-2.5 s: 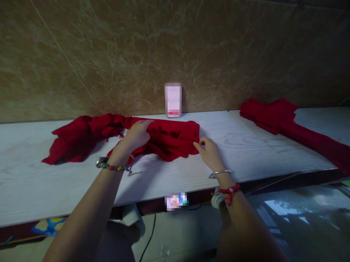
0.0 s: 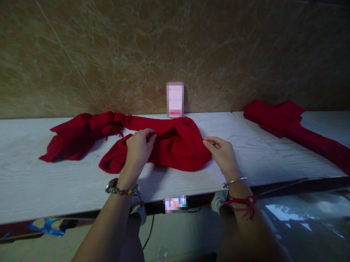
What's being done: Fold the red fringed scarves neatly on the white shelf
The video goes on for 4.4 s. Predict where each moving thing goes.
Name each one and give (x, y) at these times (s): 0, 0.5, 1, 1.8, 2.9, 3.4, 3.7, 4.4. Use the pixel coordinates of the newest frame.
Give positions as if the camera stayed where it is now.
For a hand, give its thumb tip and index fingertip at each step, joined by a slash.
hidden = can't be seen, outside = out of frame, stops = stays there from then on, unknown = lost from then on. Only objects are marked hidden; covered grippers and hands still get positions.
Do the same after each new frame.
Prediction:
red fringed scarf: (170, 146) (170, 146) (169, 145) (170, 149) (167, 155) (171, 151) (171, 157) (164, 157)
left hand: (153, 135)/(154, 133) (123, 145)/(125, 145) (145, 136)/(148, 133) (141, 138)/(143, 140) (155, 148)/(158, 140) (122, 133)/(125, 130) (129, 149)/(131, 153) (133, 134)/(132, 136)
right hand: (203, 141)/(202, 141) (214, 145)/(214, 147) (206, 138)/(203, 136) (208, 140)/(206, 140) (182, 154)/(183, 151) (217, 134)/(217, 137) (211, 140)/(212, 142) (194, 139)/(187, 131)

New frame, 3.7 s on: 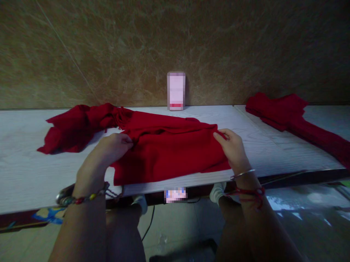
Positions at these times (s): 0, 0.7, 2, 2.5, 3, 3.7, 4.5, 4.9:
red fringed scarf: (172, 149) (166, 149) (177, 151) (175, 150) (175, 147) (176, 150) (179, 152) (180, 149)
left hand: (129, 141)/(131, 145) (133, 125)/(132, 128) (139, 140)/(140, 137) (145, 132)/(146, 134) (119, 124)/(117, 124) (156, 129)/(153, 126) (161, 132)/(159, 134) (159, 134)/(158, 135)
right hand: (214, 132)/(214, 135) (196, 131)/(188, 123) (223, 134)/(221, 129) (201, 132)/(195, 132) unknown

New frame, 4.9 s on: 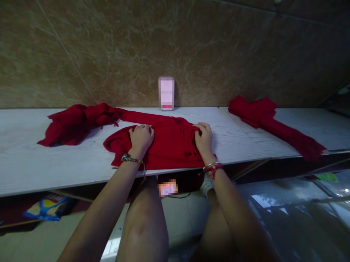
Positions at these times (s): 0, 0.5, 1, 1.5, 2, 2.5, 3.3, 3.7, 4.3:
left hand: (150, 129)/(149, 131) (155, 130)/(156, 131) (154, 132)/(156, 132) (155, 132)/(155, 132) (152, 128)/(152, 128) (148, 116)/(153, 121) (137, 104)/(138, 101) (138, 121)/(135, 120) (146, 145)/(145, 140)
right hand: (198, 131)/(190, 127) (196, 130)/(189, 127) (198, 131)/(192, 127) (204, 125)/(197, 123) (219, 129)/(217, 127) (224, 118)/(222, 118) (230, 117)/(230, 117) (210, 130)/(207, 127) (199, 142)/(197, 145)

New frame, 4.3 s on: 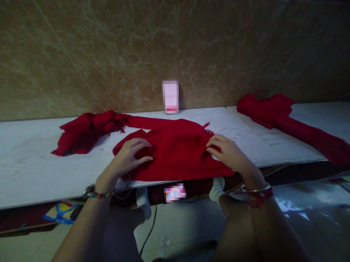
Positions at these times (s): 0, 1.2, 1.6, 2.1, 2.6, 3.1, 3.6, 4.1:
red fringed scarf: (175, 151) (170, 146) (173, 146) (171, 140) (171, 139) (168, 123) (167, 139) (167, 139)
left hand: (152, 153)/(151, 147) (154, 140)/(154, 129) (155, 165)/(158, 151) (152, 146)/(153, 146) (140, 149)/(143, 145) (106, 93)/(106, 91) (149, 135)/(147, 128) (142, 139)/(136, 137)
right hand: (207, 148)/(205, 152) (194, 137)/(190, 135) (194, 167)/(189, 159) (194, 154)/(190, 157) (201, 146)/(198, 146) (226, 89)/(220, 90) (192, 131)/(189, 125) (203, 144)/(202, 148)

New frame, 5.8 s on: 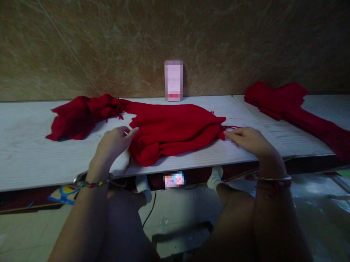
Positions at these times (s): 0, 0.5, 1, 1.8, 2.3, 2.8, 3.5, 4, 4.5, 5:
red fringed scarf: (171, 131) (171, 131) (173, 131) (174, 127) (177, 128) (176, 128) (172, 123) (175, 127) (175, 125) (175, 131)
left hand: (138, 129)/(133, 139) (143, 141)/(140, 139) (147, 144)/(146, 138) (142, 125)/(144, 119) (163, 144)/(159, 140) (158, 138)/(162, 139) (130, 125)/(138, 120) (157, 137)/(159, 133) (146, 126)/(150, 130) (141, 126)/(144, 127)
right hand: (222, 133)/(225, 142) (205, 142)/(211, 148) (203, 135)/(214, 143) (211, 117)/(213, 122) (203, 137)/(194, 136) (200, 134)/(192, 137) (209, 123)/(203, 123) (196, 133)/(189, 132) (199, 124)/(195, 128) (208, 122)/(204, 121)

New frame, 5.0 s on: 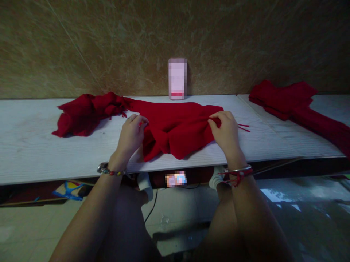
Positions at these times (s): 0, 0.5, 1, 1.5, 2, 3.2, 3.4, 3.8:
red fringed scarf: (178, 129) (179, 130) (179, 124) (179, 128) (176, 127) (180, 125) (183, 124) (185, 123)
left hand: (144, 124)/(147, 124) (164, 145)/(161, 142) (141, 118)/(142, 120) (149, 125)/(154, 123) (155, 129)/(158, 129) (175, 137)/(175, 126) (183, 132)/(186, 125) (191, 134)/(188, 122)
right hand: (212, 120)/(208, 119) (188, 145)/(185, 143) (221, 118)/(216, 120) (211, 126)/(209, 128) (197, 133)/(192, 128) (220, 122)/(220, 127) stops

